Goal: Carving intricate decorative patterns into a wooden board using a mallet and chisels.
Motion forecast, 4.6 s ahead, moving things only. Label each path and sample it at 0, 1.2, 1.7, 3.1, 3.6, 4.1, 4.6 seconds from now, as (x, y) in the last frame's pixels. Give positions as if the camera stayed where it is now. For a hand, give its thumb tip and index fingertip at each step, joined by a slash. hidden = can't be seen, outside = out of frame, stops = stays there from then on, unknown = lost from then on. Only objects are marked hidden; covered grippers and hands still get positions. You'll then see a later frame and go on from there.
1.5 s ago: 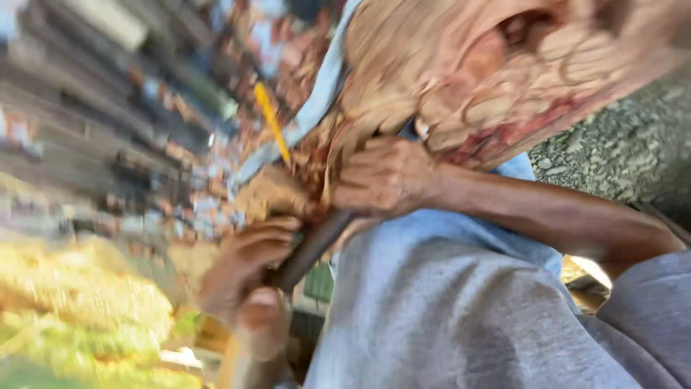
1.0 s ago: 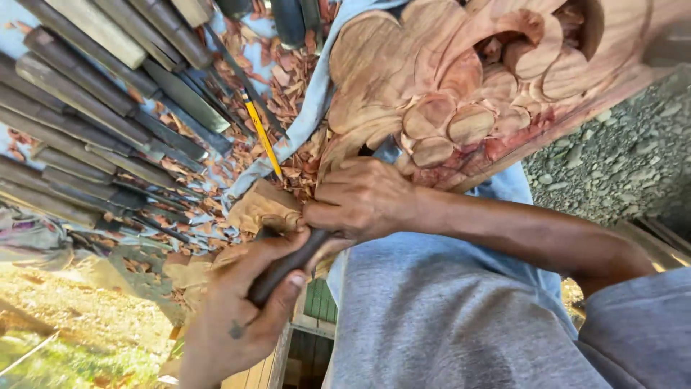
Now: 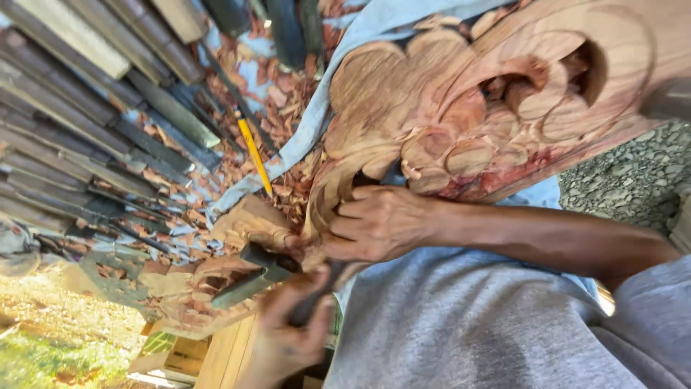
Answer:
dark-handled carving gouge: (337, 259) (310, 249) (322, 229) (325, 229) (335, 215) (335, 227) (328, 227)
left hand: (320, 302)/(317, 277) (288, 294)/(293, 260) (296, 272)/(300, 241) (301, 272)/(306, 240) (307, 264)/(316, 232) (308, 269)/(316, 234) (295, 272)/(306, 234)
right hand: (339, 264)/(342, 245) (319, 270)/(308, 224) (312, 263)/(328, 217) (314, 270)/(346, 218) (317, 262)/(354, 212) (320, 260)/(355, 209) (328, 266)/(335, 207)

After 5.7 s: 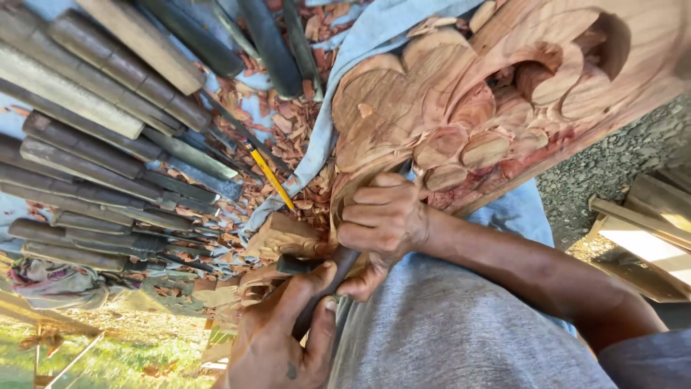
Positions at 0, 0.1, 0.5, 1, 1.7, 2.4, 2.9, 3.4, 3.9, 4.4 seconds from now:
dark-handled carving gouge: (348, 254) (349, 257) (348, 253) (392, 307) (319, 301) (331, 302) (372, 287) (352, 300) (351, 306) (403, 311)
left hand: (325, 303)/(329, 266) (324, 306)/(328, 270) (323, 295)/(328, 264) (362, 351)/(372, 317) outside/(306, 332) (293, 385)/(314, 328) (349, 384)/(370, 330) outside/(346, 342) outside/(351, 349) (398, 383)/(408, 335)
right hand: (341, 288)/(366, 237) (340, 289)/(367, 237) (340, 287)/(368, 236) (390, 312)/(396, 268) (325, 330)/(321, 278) (336, 324)/(331, 271) (375, 306)/(379, 258) (358, 329)/(354, 267) (355, 335)/(349, 272) (417, 333)/(411, 288)

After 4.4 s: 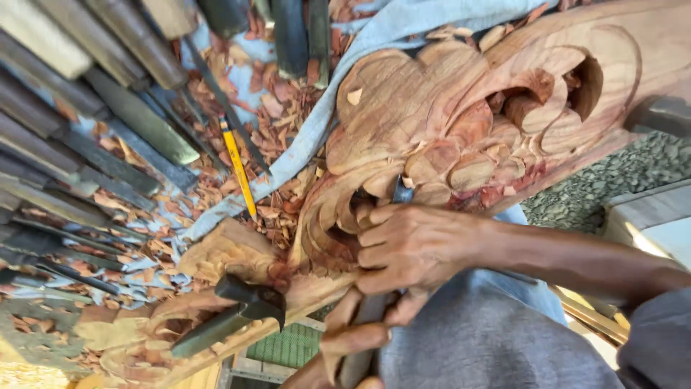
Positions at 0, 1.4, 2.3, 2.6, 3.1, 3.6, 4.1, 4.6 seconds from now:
dark-handled carving gouge: (375, 303) (318, 259) (325, 249) (334, 248) (332, 254) (412, 358) (667, 369) outside
left hand: (372, 378)/(380, 328) (267, 372)/(303, 304) (276, 349)/(314, 291) (277, 352)/(316, 294) (282, 362)/(316, 301) outside (427, 236)/(401, 194) (405, 261)/(370, 236)
right hand: (388, 326)/(382, 279) (317, 283)/(330, 235) (320, 272)/(344, 223) (325, 271)/(349, 226) (329, 267)/(348, 229) outside/(422, 329) outside/(640, 285) outside/(626, 251)

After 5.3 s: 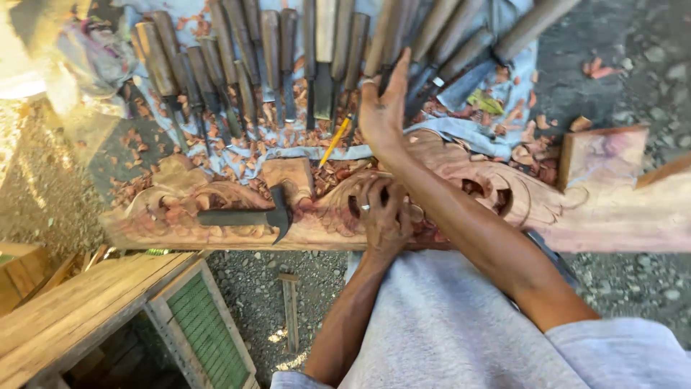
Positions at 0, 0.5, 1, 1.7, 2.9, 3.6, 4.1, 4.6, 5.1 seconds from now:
dark-handled carving gouge: (402, 43) (330, 6) (330, 6) (330, 6) (330, 6) (330, 6) hidden hidden hidden
claw hammer: (250, 217) (250, 217) (250, 217) (276, 205) (73, 172) (115, 176) (148, 159) (174, 146) (346, 155)
wide gouge with brown pale-tipped handle: (387, 49) (387, 49) (387, 49) (387, 49) (387, 49) (422, 37) (476, 66) (543, 183) (527, 184)
left hand: (404, 202)/(403, 188) (397, 191)/(397, 186) (425, 215)/(440, 187) (279, 218)/(270, 190) (92, 141)/(90, 142) (123, 157)/(130, 153) unknown
right hand: (372, 84)/(412, 48) (405, 91)/(408, 53) (388, 75)/(390, 57) (312, 118)/(308, 107) (407, 59)/(421, 59) (421, 60)/(436, 54) (475, 53)/(482, 65) (511, 173)/(528, 169) (498, 174)/(512, 174)

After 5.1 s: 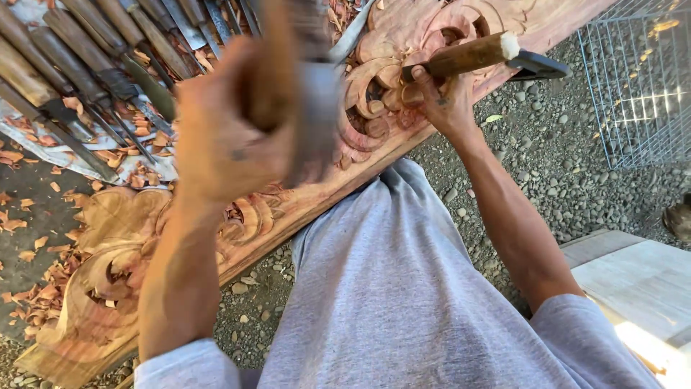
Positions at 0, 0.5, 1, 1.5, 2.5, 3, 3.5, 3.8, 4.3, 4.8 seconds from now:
claw hammer: (292, 92) (433, 88) (418, 85) (431, 91) (438, 90) (418, 93) (418, 74) (442, 77) (465, 86) (266, 143)
wide gouge with brown pale-tipped handle: (453, 61) hidden hidden hidden hidden hidden hidden hidden hidden (475, 63)
left hand: (295, 102)/(280, 76) (442, 90)/(455, 53) (423, 76)/(430, 52) (429, 88)/(440, 59) (418, 100)/(435, 59) (415, 82)/(421, 61) (420, 87)/(431, 39) (446, 91)/(451, 52) (445, 76)/(448, 67) (283, 152)/(262, 134)
right hand: (415, 71)/(425, 67) (408, 93)/(418, 76) (412, 110)/(421, 88) (401, 127)/(413, 108) (388, 117)/(405, 93) (399, 133)/(412, 109) (432, 100)/(455, 82) (413, 123)/(436, 92) (428, 114)/(426, 101) (448, 91)/(446, 85)

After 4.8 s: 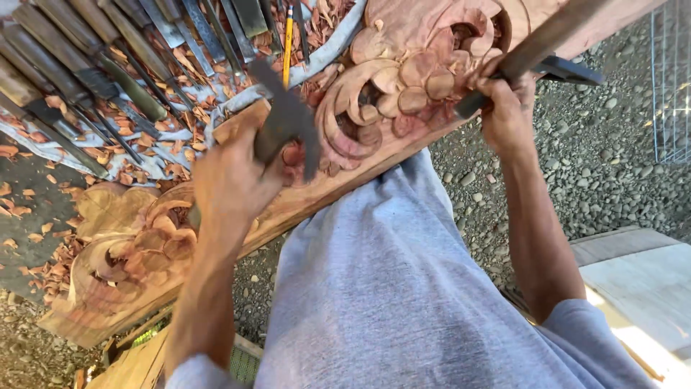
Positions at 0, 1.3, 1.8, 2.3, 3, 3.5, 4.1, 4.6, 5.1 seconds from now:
claw hammer: (265, 146) (261, 204) (258, 206) (246, 217) (287, 171) (326, 155) (377, 135) (230, 217) (234, 229)
wide gouge with brown pale-tipped handle: (518, 59) (412, 77) (398, 81) (521, 25) (470, 59) hidden hidden (527, 92) (465, 6)
left hand: (283, 155)/(260, 136) (273, 208)/(255, 202) (269, 207)/(253, 200) (264, 213)/(245, 203) (308, 178)/(282, 157) unknown
right hand: (485, 82)/(483, 75) (400, 94)/(417, 82) (413, 88)/(419, 84) (481, 42)/(488, 35) (429, 85)/(448, 57) (452, 98)/(451, 81) (422, 104)/(430, 104) (495, 94)/(504, 87) outside

